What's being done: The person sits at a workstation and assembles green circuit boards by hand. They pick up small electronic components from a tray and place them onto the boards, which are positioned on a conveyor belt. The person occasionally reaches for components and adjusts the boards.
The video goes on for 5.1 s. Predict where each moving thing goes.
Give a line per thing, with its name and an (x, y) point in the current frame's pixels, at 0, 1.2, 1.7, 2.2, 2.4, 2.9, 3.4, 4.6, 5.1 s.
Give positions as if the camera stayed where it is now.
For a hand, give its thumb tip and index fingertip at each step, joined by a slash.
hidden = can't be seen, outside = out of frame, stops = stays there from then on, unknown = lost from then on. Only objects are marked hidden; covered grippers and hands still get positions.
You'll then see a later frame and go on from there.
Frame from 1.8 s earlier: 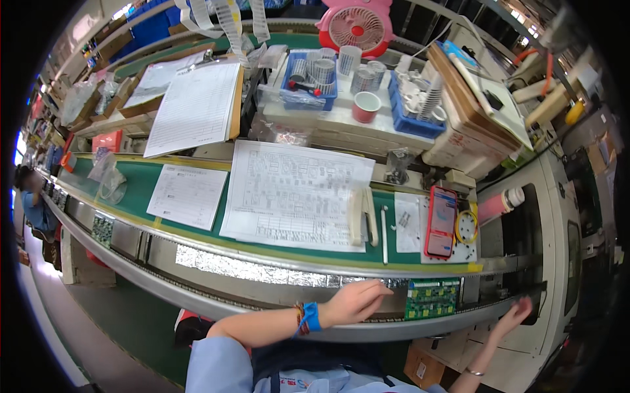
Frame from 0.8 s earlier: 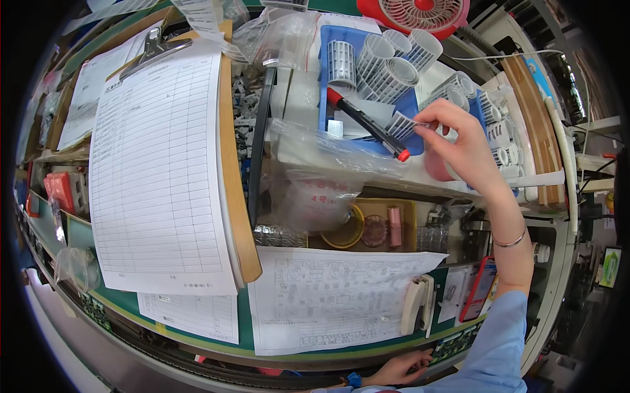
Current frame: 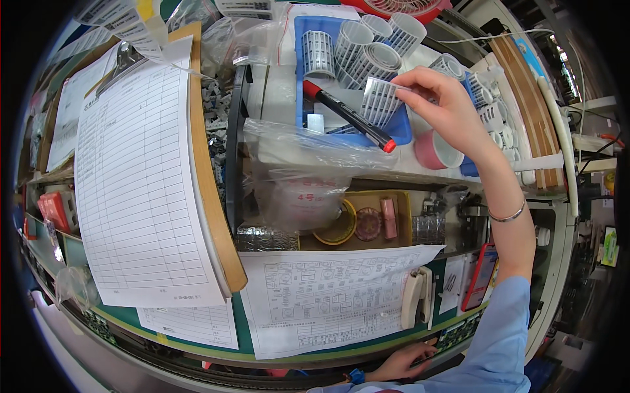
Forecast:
curled sheet of small labels: (380, 101) hidden (400, 70) (402, 76) (393, 74) (408, 37) (486, 109) (268, 328) (319, 326)
black marker with red cap: (348, 116) (350, 116) (338, 135) stops
left hand: (428, 363)/(434, 351) (425, 361)/(433, 349) (426, 360)/(433, 348) (427, 361)/(434, 349) (427, 360)/(433, 348) (430, 364)/(435, 352) (435, 362)/(439, 354) (237, 372)/(229, 369) (239, 356)/(243, 350)
right hand: (401, 93)/(396, 86) (413, 149)/(393, 134) (433, 91)/(427, 85) (432, 92)/(426, 80) (422, 87)/(423, 68) (434, 70)/(424, 81) (507, 133)/(514, 150) (322, 347)/(327, 342) (359, 339)/(359, 332)

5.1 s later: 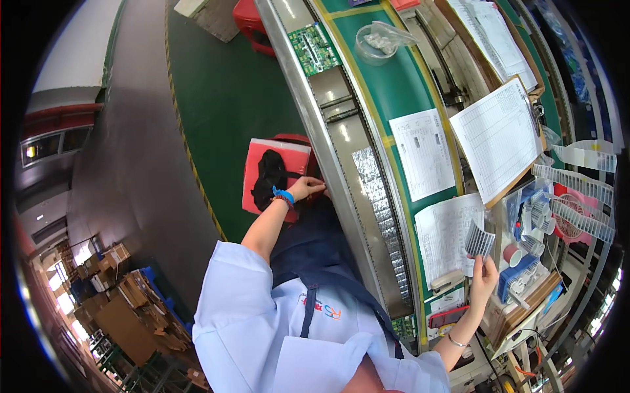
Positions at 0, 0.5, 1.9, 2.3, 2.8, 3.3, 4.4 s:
curled sheet of small labels: (479, 241) (479, 241) (165, 18) outside outside outside hidden
black pouch with strap: (270, 179) (270, 179) (165, 127) (144, 100) (121, 76) (112, 51) (113, 7)
left hand: (324, 186)/(323, 186) (324, 186)/(324, 190) (136, 135)/(140, 144) (118, 97)/(121, 102) (101, 79)/(104, 79) (96, 51)/(98, 52) (103, 6)/(104, 6)
right hand: (478, 257)/(474, 257) (476, 257)/(472, 259) (194, 24)/(193, 29) outside outside outside unknown

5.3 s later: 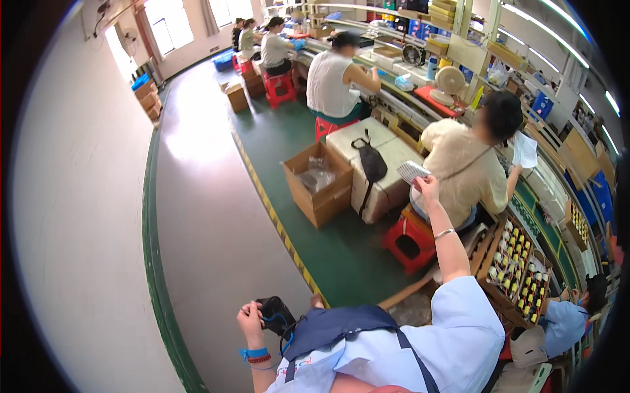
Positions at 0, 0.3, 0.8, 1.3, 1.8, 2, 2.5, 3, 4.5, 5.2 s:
curled sheet of small labels: (413, 173) (413, 139) (434, 114) (458, 129) (454, 129) (459, 124) hidden hidden hidden hidden
black pouch with strap: (276, 315) (271, 257) (295, 209) (307, 194) (296, 197) (294, 197) (279, 215) (307, 252) outside hidden
left hand: (251, 302)/(259, 308) (252, 250)/(257, 256) (266, 207)/(269, 212) (280, 191)/(282, 195) (268, 190)/(270, 196) (268, 191)/(268, 196) (268, 208)/(265, 211) (301, 243)/(297, 243) outside unknown
right hand: (416, 177)/(416, 174) (416, 147)/(416, 147) (435, 120)/(433, 121) (453, 132)/(453, 133) (451, 135)/(450, 135) (442, 125)/(443, 125) (363, 214)/(364, 213) (318, 366)/(323, 367) unknown

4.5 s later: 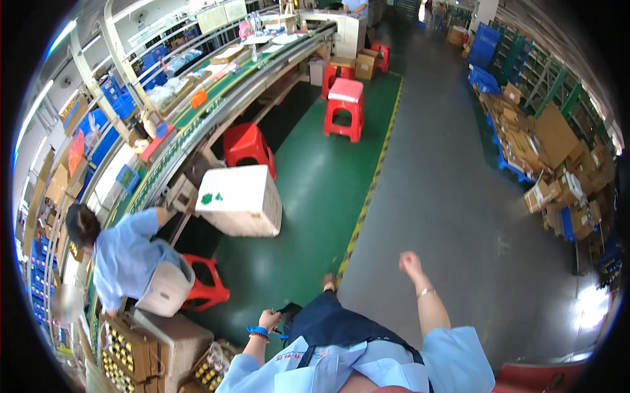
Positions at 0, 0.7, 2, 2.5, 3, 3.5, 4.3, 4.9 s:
black pouch with strap: (289, 317) (320, 172) (316, 64) (311, 50) (302, 66) (298, 72) hidden hidden
left hand: (280, 314)/(279, 320) (306, 176)/(305, 182) (301, 66)/(304, 69) (300, 53)/(301, 55) (300, 71)/(299, 72) (305, 76)/(304, 75) (307, 78)/(306, 82) (303, 82)/(302, 85)
right hand: (402, 264)/(400, 263) (435, 188)/(434, 189) (384, 94)/(384, 95) (361, 66)/(361, 68) (368, 63)/(368, 64) (343, 56)/(343, 57) (348, 64)/(350, 65) (344, 70)/(344, 71)

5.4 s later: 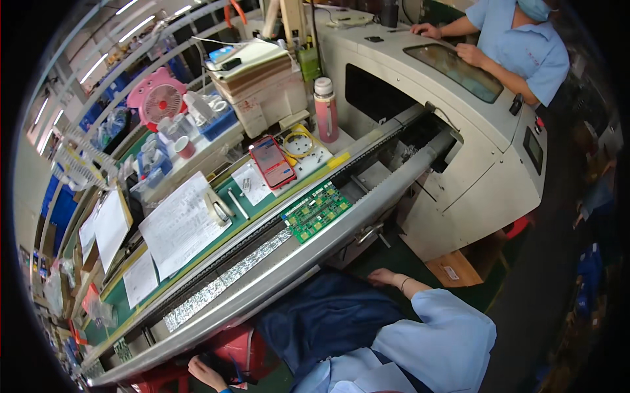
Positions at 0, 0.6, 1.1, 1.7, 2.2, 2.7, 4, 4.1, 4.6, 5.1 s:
green circuit board: (316, 211) (316, 211) (316, 211) (316, 211) (316, 211) (307, 219) (212, 265) (213, 263) (240, 263) (221, 277)
left hand: (195, 359)/(195, 356) (213, 356)/(214, 346) (220, 341)/(223, 338) (202, 342)/(204, 338) (161, 356)/(156, 351) (242, 287)/(239, 273) (337, 326)/(334, 324) (336, 325)/(333, 322) (328, 329)/(328, 325) (329, 324)/(327, 322)
right hand: (367, 276)/(368, 279) (384, 204)/(378, 208) (390, 202)/(386, 205) (410, 210)/(403, 216) (381, 171)/(375, 166) (348, 201)/(346, 203) (234, 250)/(222, 247) (237, 242)/(227, 240) (284, 236)/(282, 237) (263, 254)/(259, 252)

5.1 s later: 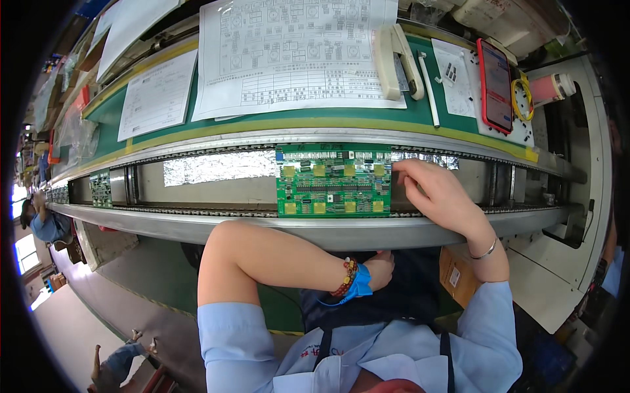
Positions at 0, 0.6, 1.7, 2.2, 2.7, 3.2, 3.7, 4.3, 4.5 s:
green circuit board: (334, 181) (343, 181) (348, 184) (347, 183) (346, 184) (350, 186) (350, 186) (346, 183) (345, 183)
right hand: (410, 181)/(402, 170) (416, 171)/(414, 162) (407, 170)/(410, 178) (407, 183)/(411, 179) (410, 192)/(411, 180) (407, 194)/(413, 182) (407, 193)/(413, 182) (401, 194)/(406, 182) (400, 193)/(404, 181)

